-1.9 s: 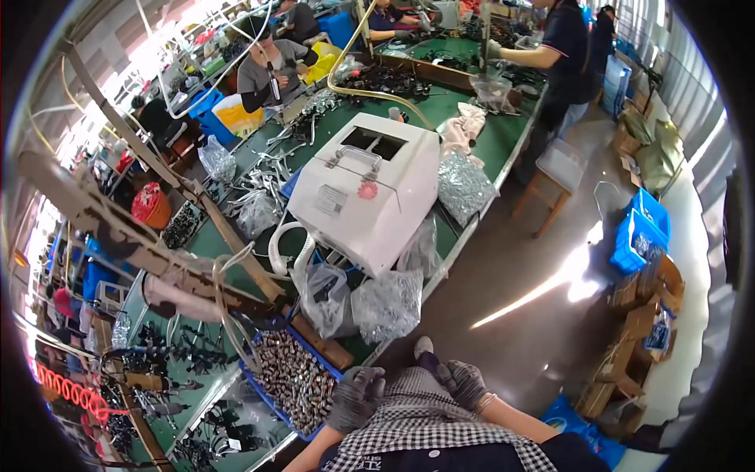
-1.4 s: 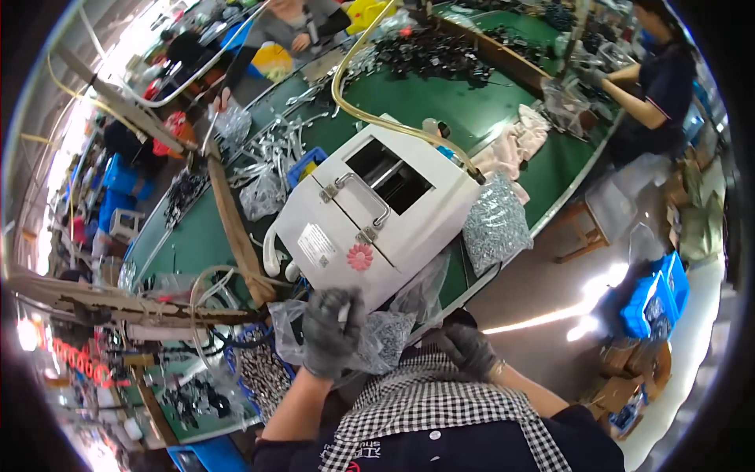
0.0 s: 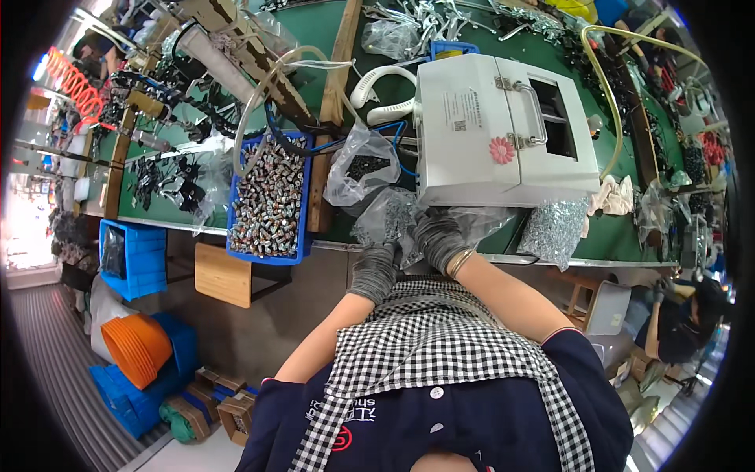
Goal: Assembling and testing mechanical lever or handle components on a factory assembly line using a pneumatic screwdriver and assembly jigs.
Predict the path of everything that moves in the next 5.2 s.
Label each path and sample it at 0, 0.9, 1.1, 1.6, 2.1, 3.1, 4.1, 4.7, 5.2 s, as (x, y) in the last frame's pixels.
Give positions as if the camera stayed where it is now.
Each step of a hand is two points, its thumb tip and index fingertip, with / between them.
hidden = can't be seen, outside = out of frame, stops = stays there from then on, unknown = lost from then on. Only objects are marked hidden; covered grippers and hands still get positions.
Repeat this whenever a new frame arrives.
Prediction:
clear plastic bag of small silver screws: (390, 222) (383, 222) (392, 224) (394, 225) (392, 225) (385, 227) (381, 227) (439, 239) (439, 239)
left hand: (392, 255)/(386, 245) (361, 216)/(351, 211) (357, 214)/(346, 212) (361, 214)/(350, 209) (359, 212)/(349, 208) (350, 210)/(342, 203) (347, 216)/(339, 211) (519, 116)/(510, 117) (558, 91)/(555, 93)
right hand: (415, 239)/(412, 231) (380, 228)/(379, 215) (369, 227)/(370, 212) (371, 226)/(373, 209) (360, 226)/(361, 216) (350, 210)/(353, 208) (366, 221)/(365, 216) (484, 138)/(476, 144) (524, 130)/(513, 115)

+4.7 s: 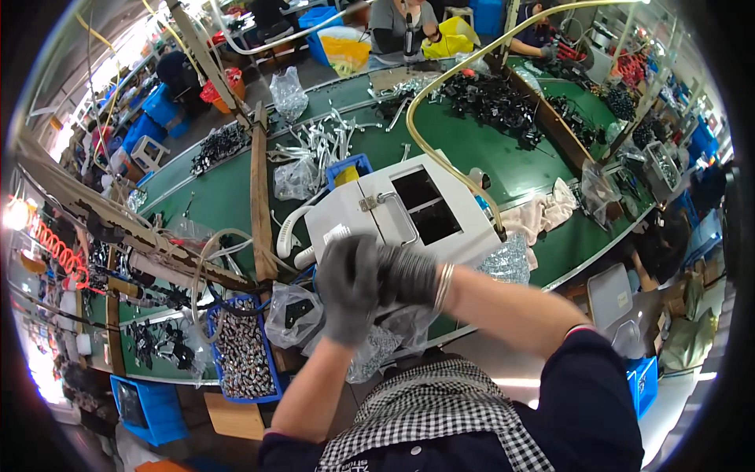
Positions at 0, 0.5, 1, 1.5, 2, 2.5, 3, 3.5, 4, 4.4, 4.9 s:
clear plastic bag of small silver screws: (368, 350) (368, 350) (368, 350) (368, 350) (368, 350) (350, 337) (351, 341) (355, 341) (357, 341) (336, 340) (349, 337)
left hand: (367, 243)/(369, 241) (420, 177)/(423, 175) (428, 178)/(431, 181) (432, 178)/(437, 172) (274, 321)/(279, 312) (337, 349)/(330, 349) (336, 359)/(322, 359) (324, 361)/(332, 363) (350, 367)/(363, 359) (328, 347)/(342, 341) (311, 350)/(308, 351)
right hand: (352, 271)/(352, 276) (413, 223)/(398, 214) (422, 225)/(416, 208) (438, 208)/(427, 199) (428, 208)/(424, 207) (337, 352)/(336, 346) (351, 358)/(352, 348) (349, 357)/(350, 346) (347, 360)/(345, 341) (321, 355)/(324, 347) (319, 337)/(319, 330)

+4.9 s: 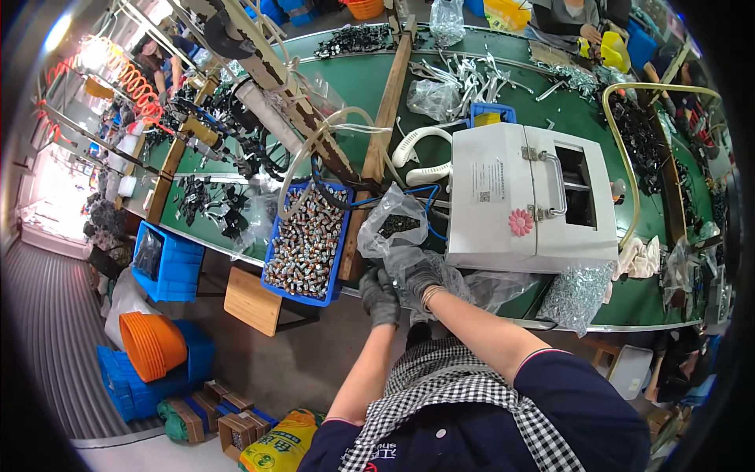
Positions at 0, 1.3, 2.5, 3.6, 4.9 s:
clear plastic bag of small silver screws: (422, 277) (416, 283) (442, 287) (442, 287) (425, 288)
handful of small silver screws: (386, 283) (382, 272) (407, 281) hidden hidden
left hand: (378, 273)/(372, 273) (392, 260)/(388, 257) (386, 271)/(397, 259) (595, 154)/(593, 167) (416, 265)/(413, 259)
right hand: (393, 263)/(394, 256) (408, 261)/(399, 263) (409, 257)/(399, 260) (559, 198)/(561, 185) (455, 323)/(450, 312)

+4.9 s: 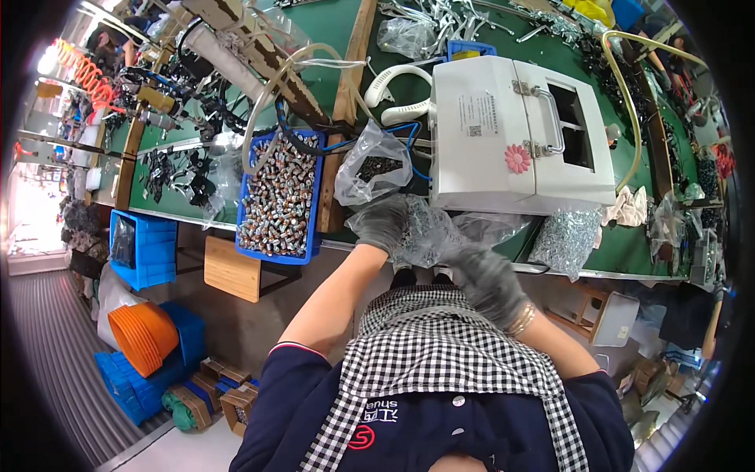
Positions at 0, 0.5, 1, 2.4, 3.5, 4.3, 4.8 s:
pink flower sticker: (517, 158) (517, 158) (517, 158) (517, 158) (517, 158) (517, 158) (524, 179)
clear plastic bag of small silver screws: (416, 232) (420, 226) (407, 232) (397, 232) (429, 232) stops
left hand: (405, 208)/(401, 202) (409, 200)/(402, 192) (375, 225)/(367, 218) (369, 215)/(357, 220) (356, 248)/(349, 243) (498, 197)/(479, 164) (518, 197)/(516, 159)
right hand: (454, 268)/(448, 257) (422, 264)/(420, 249) (405, 236)/(409, 227) (367, 225)/(370, 223) (542, 197)/(532, 202) (560, 149)/(556, 142) (573, 179)/(574, 167)

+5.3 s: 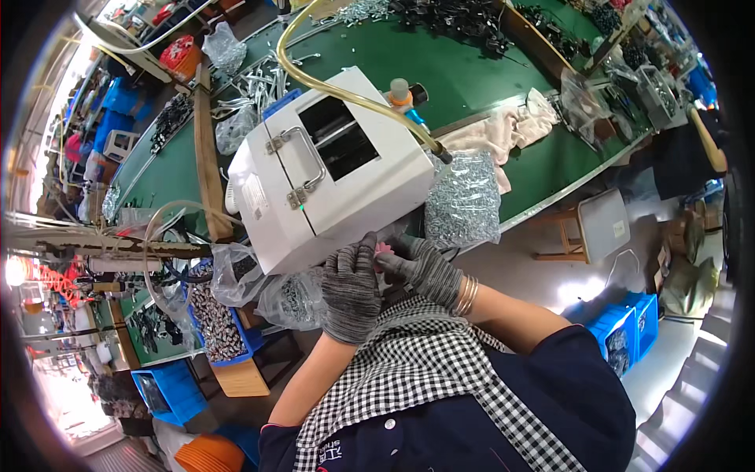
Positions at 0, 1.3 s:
pink flower sticker: (382, 251) (366, 263)
left hand: (372, 268)/(370, 241) (258, 190)/(267, 194)
right hand: (379, 258)/(375, 252) (366, 268)/(359, 251)

